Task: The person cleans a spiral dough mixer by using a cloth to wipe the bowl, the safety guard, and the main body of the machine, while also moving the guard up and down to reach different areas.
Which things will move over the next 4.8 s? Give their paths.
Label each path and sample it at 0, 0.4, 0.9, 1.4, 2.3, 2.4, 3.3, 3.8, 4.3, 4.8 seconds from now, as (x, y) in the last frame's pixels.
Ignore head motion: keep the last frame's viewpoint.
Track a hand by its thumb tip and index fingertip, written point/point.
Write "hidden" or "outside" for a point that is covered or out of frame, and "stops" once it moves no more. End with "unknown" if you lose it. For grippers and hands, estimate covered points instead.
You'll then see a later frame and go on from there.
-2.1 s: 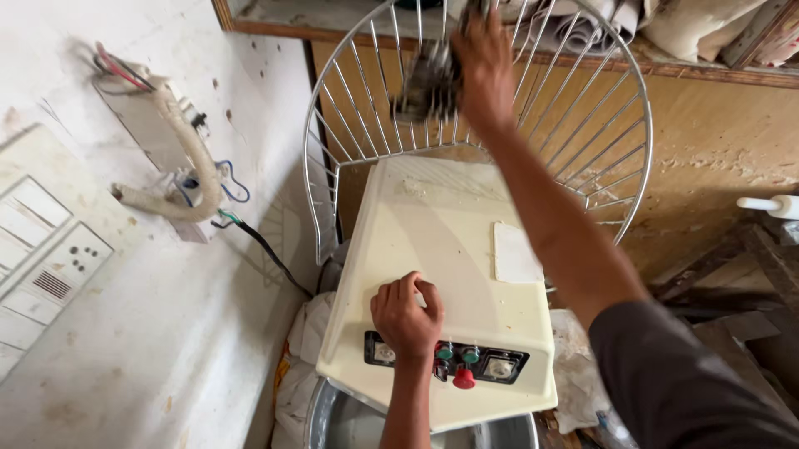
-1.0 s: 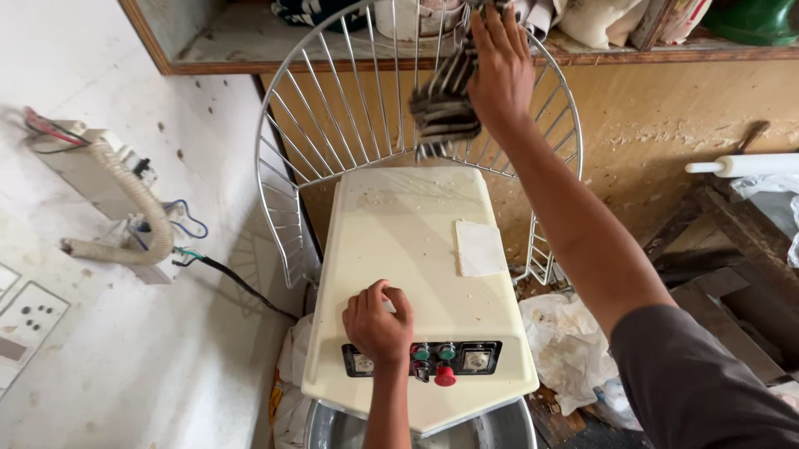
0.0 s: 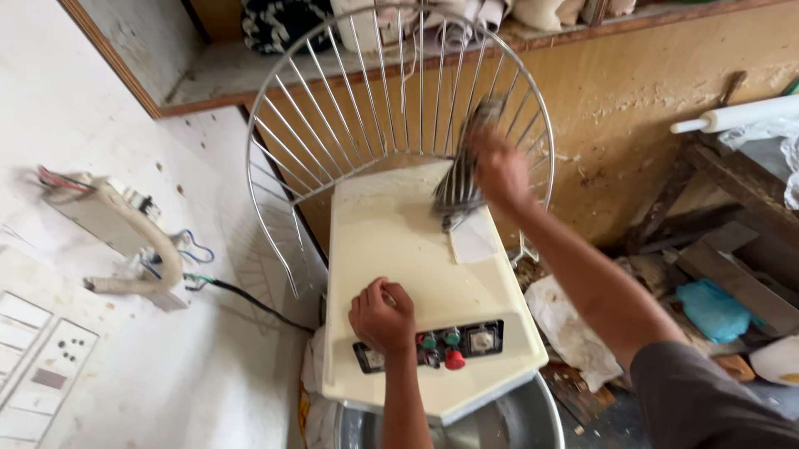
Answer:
dark striped cloth: (464, 168) (480, 178) (502, 202) (517, 239) (556, 246) (564, 242) (406, 147) (300, 210) (317, 263) (380, 238)
left hand: (384, 282)/(386, 280) (381, 281)/(382, 279) (380, 283)/(383, 280) (375, 284)/(379, 281) (377, 281)/(382, 280) (379, 282)/(383, 281) (382, 285)/(385, 279) (388, 286)/(390, 283) (398, 285)/(391, 301) (382, 284)/(388, 280)
right hand: (484, 157)/(467, 134) (501, 180)/(489, 164) (523, 176)/(530, 182) (523, 256)/(526, 255) (535, 281)/(533, 278) (547, 279)/(549, 281) (408, 159)/(393, 147) (301, 250)/(282, 222) (307, 288)/(300, 259) (393, 224)/(382, 210)

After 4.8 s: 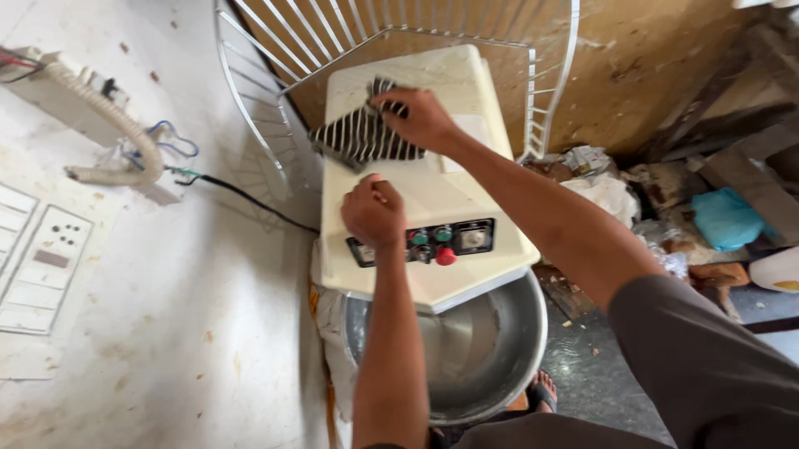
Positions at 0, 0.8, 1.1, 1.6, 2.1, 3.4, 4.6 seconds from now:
dark striped cloth: (371, 135) (637, 254) (506, 191) (447, 121) (360, 100) (356, 69) (472, 149)
white plastic dough scraper: (467, 137) (470, 174) (352, 169) (327, 160) (321, 170) (367, 173) (354, 157)
left hand: (372, 182)/(380, 178) (514, 215)/(487, 188) (350, 189)/(347, 198) (312, 170)/(312, 180) (311, 180)/(305, 183) (334, 177)/(336, 186) (332, 169)/(332, 179)
right hand: (385, 119)/(372, 102) (666, 228)/(665, 213) (511, 202)/(505, 176) (394, 156)/(390, 136) (320, 144)/(314, 135) (313, 101)/(318, 98) (471, 157)/(471, 146)

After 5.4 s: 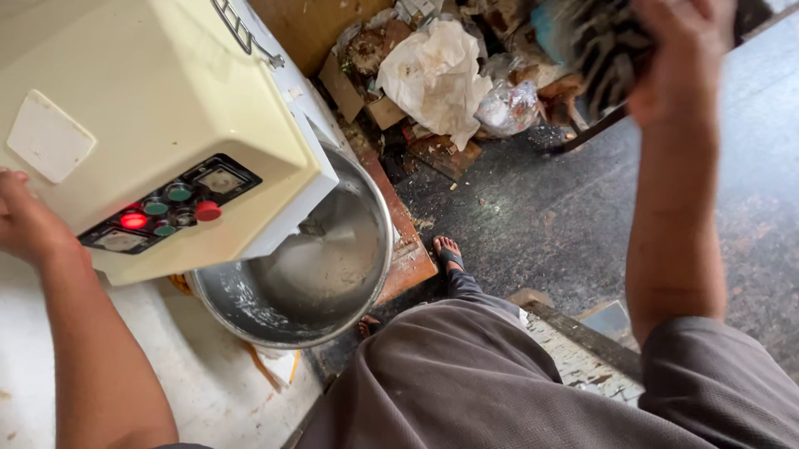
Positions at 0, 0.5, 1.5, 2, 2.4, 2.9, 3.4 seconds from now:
dark striped cloth: (605, 44) (503, 119) (348, 280) (305, 310) (306, 328) (322, 310) (251, 208)
left hand: (18, 187)/(29, 188) (150, 289)/(112, 277) (348, 297)/(331, 255) (281, 309)/(293, 256) (238, 312)/(240, 303) (251, 328)/(306, 287) (199, 376)/(223, 361)
right hand: (646, 2)/outside (537, 23)/(536, 36) (338, 246)/(325, 247) (349, 237)/(345, 211) (307, 287)/(308, 290) (307, 323)/(310, 284) (269, 215)/(240, 208)

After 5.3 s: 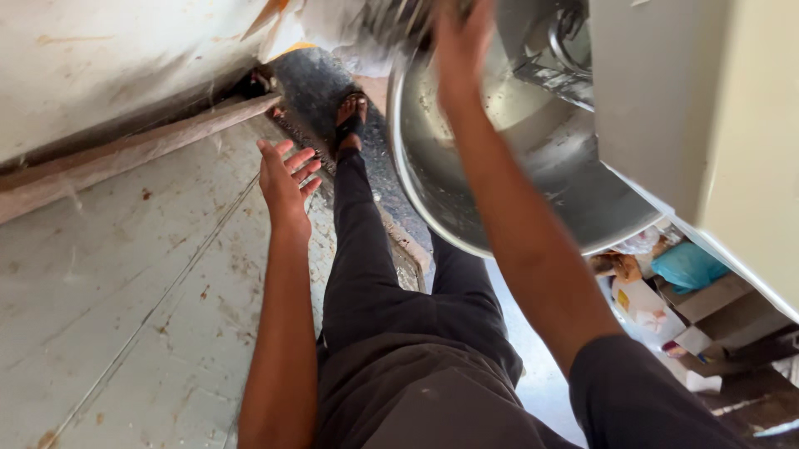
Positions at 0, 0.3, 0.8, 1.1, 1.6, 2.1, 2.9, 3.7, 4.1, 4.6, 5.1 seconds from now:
dark striped cloth: hidden (529, 232) (437, 173) (535, 140) (456, 119) (471, 117) (522, 25) (534, 207) (713, 280) outside outside
left hand: (263, 140)/(291, 138) (387, 51)/(372, 35) (439, 21)/(410, 15) (430, 18)/(406, 25) (426, 21)/(409, 14) (430, 23)/(412, 26) (424, 26)/(407, 27) (437, 122)/(392, 93) (364, 267)/(352, 252) (585, 308)/(567, 267) (550, 317)/(534, 275)

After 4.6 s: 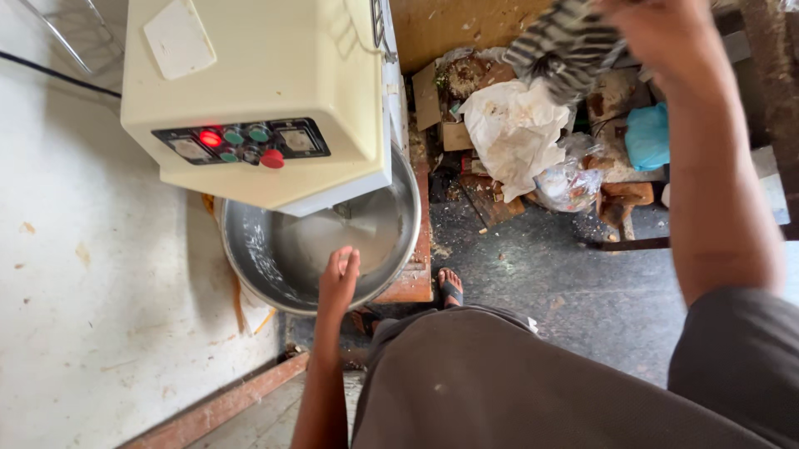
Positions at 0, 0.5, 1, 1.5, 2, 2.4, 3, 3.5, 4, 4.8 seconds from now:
dark striped cloth: (564, 47) (597, 118) (584, 191) (493, 209) (399, 276) (386, 271) (282, 200) (178, 195) (361, 189) (493, 191)
left hand: (354, 257)/(350, 252) (380, 280)/(369, 273) (391, 287)/(377, 276) (401, 276)/(388, 264) (367, 255)/(382, 256) (361, 256)/(403, 247) (252, 313)/(263, 306) (249, 325)/(258, 319) (260, 305)/(269, 298) (306, 275)/(310, 268)
right hand: (602, 13)/(608, 1) (641, 54)/(642, 59) (645, 145)/(648, 143) (513, 191)/(521, 193) (416, 248)/(417, 248) (396, 263)/(395, 228) (298, 217)/(262, 194) (179, 211)/(133, 211) (363, 205)/(334, 194) (516, 144)/(508, 134)

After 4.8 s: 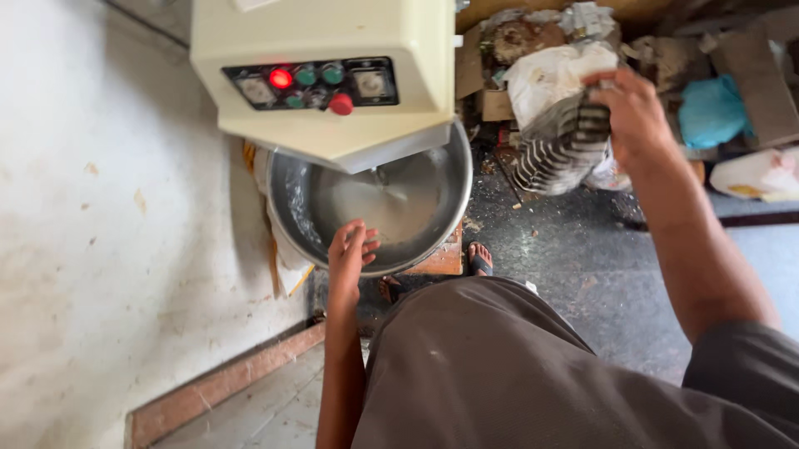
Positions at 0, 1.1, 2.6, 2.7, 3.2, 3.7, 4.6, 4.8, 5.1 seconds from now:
dark striped cloth: (564, 143) (437, 235) (374, 243) (383, 238) (427, 177) (405, 203) (372, 184) (378, 197) (388, 218)
left hand: (360, 227)/(361, 222) (374, 207)/(425, 196) (328, 220)/(371, 219) (339, 220)/(379, 217) (297, 234)/(282, 246) (298, 230)/(294, 239) (297, 234)/(295, 241) stops
right hand: (597, 91)/(589, 79) (458, 216)/(430, 196) (376, 215)/(376, 211) (377, 228)/(383, 212) (419, 175)/(425, 159) (412, 213)/(399, 194) (369, 168)/(361, 149) unknown

